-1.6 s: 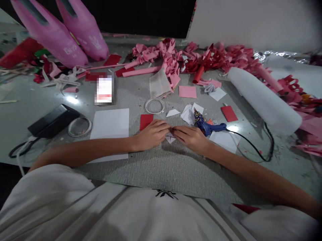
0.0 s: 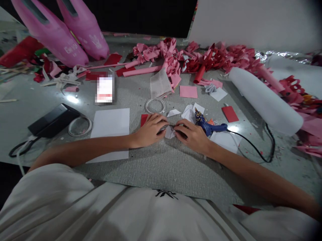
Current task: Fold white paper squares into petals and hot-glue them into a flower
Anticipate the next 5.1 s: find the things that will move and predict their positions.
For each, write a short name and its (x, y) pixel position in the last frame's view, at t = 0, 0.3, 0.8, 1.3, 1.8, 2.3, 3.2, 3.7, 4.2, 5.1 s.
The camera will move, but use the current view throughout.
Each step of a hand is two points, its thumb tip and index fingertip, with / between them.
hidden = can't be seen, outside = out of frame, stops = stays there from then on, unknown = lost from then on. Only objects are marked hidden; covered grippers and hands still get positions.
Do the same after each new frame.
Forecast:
blue hot glue gun: (206, 127) (206, 127) (206, 127) (206, 127) (206, 127) (206, 127) (206, 127) (206, 127) (204, 125) (216, 117)
folded white paper petal: (170, 133) (170, 135) (169, 130) (173, 125) (173, 127) (176, 132) (174, 131) (174, 125) (176, 113) hidden
white paper square with writing: (188, 113) (188, 113) (188, 113) (188, 113) (188, 113) (188, 113) (188, 113) (188, 113) (188, 113) (194, 115)
left hand: (167, 130)/(170, 126) (166, 129)/(167, 130) (164, 127)/(167, 126) (166, 129)/(168, 127) (171, 131)/(170, 122) (174, 134)/(172, 136) (173, 131)/(168, 136) (170, 125)/(168, 128) (174, 111)/(180, 105) (186, 122)/(191, 119)
right hand: (176, 132)/(173, 130) (177, 133)/(173, 131) (177, 135)/(173, 133) (180, 131)/(177, 128) (178, 129)/(181, 128) (174, 135)/(175, 135) (179, 132)/(182, 138) (179, 141)/(182, 145) (209, 125)/(207, 117) (224, 123)/(216, 108)

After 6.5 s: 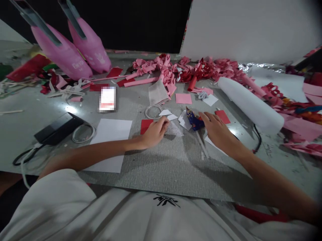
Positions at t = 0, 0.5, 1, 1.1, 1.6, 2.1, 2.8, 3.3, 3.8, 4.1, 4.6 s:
white paper square with writing: (174, 129) (173, 139) (172, 134) stops
left hand: (168, 124)/(168, 126) (171, 131)/(172, 129) (171, 138)/(171, 134) (171, 138)/(171, 134) (171, 138)/(169, 133) (170, 137)/(170, 133) (170, 137)/(171, 131) (170, 137)/(173, 131) (170, 137)/(173, 133) (168, 137)/(173, 131) (170, 138)/(171, 132)
right hand: (211, 128)/(199, 113) (175, 131)/(174, 129) (177, 132)/(176, 126) (177, 132)/(176, 125) (176, 132)/(176, 130) (177, 132)/(176, 130) (177, 132)/(175, 130) (178, 133)/(172, 132) (178, 134)/(173, 132) (180, 135)/(174, 130) (186, 139)/(175, 129)

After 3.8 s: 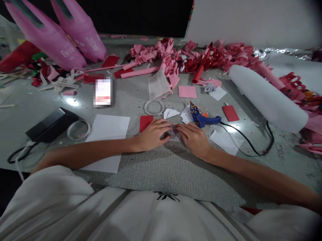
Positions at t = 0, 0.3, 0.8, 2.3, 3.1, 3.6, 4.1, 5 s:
left hand: (171, 136)/(174, 131) (169, 135)/(175, 128) (171, 137)/(173, 129) (167, 136)/(175, 130) (169, 138)/(169, 134) (169, 133)/(172, 128) (170, 133)/(170, 125) (168, 132)/(170, 129)
right hand: (180, 132)/(174, 129) (182, 132)/(176, 128) (188, 137)/(177, 126) (185, 136)/(179, 132) (180, 134)/(175, 128) stops

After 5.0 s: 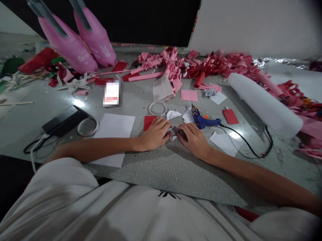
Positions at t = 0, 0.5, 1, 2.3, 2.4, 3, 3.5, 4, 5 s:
left hand: (171, 132)/(172, 129) (172, 134)/(175, 132) (178, 135)/(177, 134) (176, 131)/(177, 127) (174, 131)/(175, 123) (171, 132)/(172, 128) (171, 132)/(175, 128) (171, 132)/(175, 131) (171, 135)/(175, 132)

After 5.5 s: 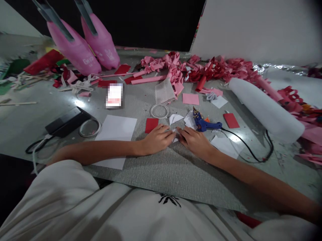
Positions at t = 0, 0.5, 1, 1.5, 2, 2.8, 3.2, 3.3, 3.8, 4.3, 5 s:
white paper square with writing: (176, 136) (174, 135) (172, 137) (177, 129) (177, 128) (177, 134) (178, 133) (178, 133) (179, 134) (179, 133) (169, 117)
left hand: (172, 138)/(175, 135) (172, 134)/(175, 131) (169, 129)/(172, 130) (171, 131)/(176, 127) (175, 130)/(176, 122) (176, 136)/(176, 134) (176, 135)/(176, 135) (176, 135)/(176, 135) (177, 136)/(173, 136) (177, 136)/(172, 138) (168, 119)/(170, 113)
right hand: (180, 136)/(177, 129) (179, 135)/(179, 133) (176, 145)/(174, 135) (185, 134)/(182, 129) (185, 134)/(183, 133) (181, 136)/(178, 133) (181, 136)/(179, 136) (182, 135)/(180, 136) (182, 136)/(182, 138) (183, 137)/(184, 141) (186, 132)/(184, 132)

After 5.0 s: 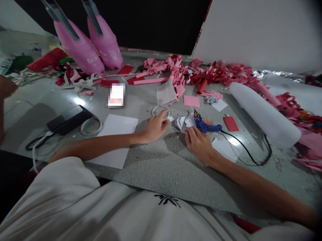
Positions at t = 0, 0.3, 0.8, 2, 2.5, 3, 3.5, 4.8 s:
folded white paper petal: (182, 121) (182, 121) (182, 120) (182, 122) (178, 124) (175, 127) (172, 119) (172, 119)
white paper square with writing: (170, 118) (172, 122) (173, 122) (175, 125) (176, 125) (173, 127) (170, 119) (170, 119)
folded white paper petal: (178, 123) (178, 123) (178, 122) (177, 123) (177, 124) (174, 126) (171, 117) (171, 117)
white paper square with writing: (190, 120) (190, 120) (190, 120) (190, 120) (190, 120) (190, 120) (193, 121) (180, 132)
left hand: (169, 120)/(172, 114) (169, 124)/(172, 121) (175, 126)/(175, 122) (172, 126)/(173, 126) (174, 128)/(175, 125) (176, 129)/(176, 127) (192, 133)/(192, 131) (171, 128)/(170, 131)
right hand: (187, 133)/(184, 134) (183, 133)/(178, 127) (182, 134)/(178, 128) (182, 134)/(178, 128) (181, 136)/(174, 131) (205, 127)/(193, 120) (212, 134)/(204, 118) (194, 133)/(191, 123)

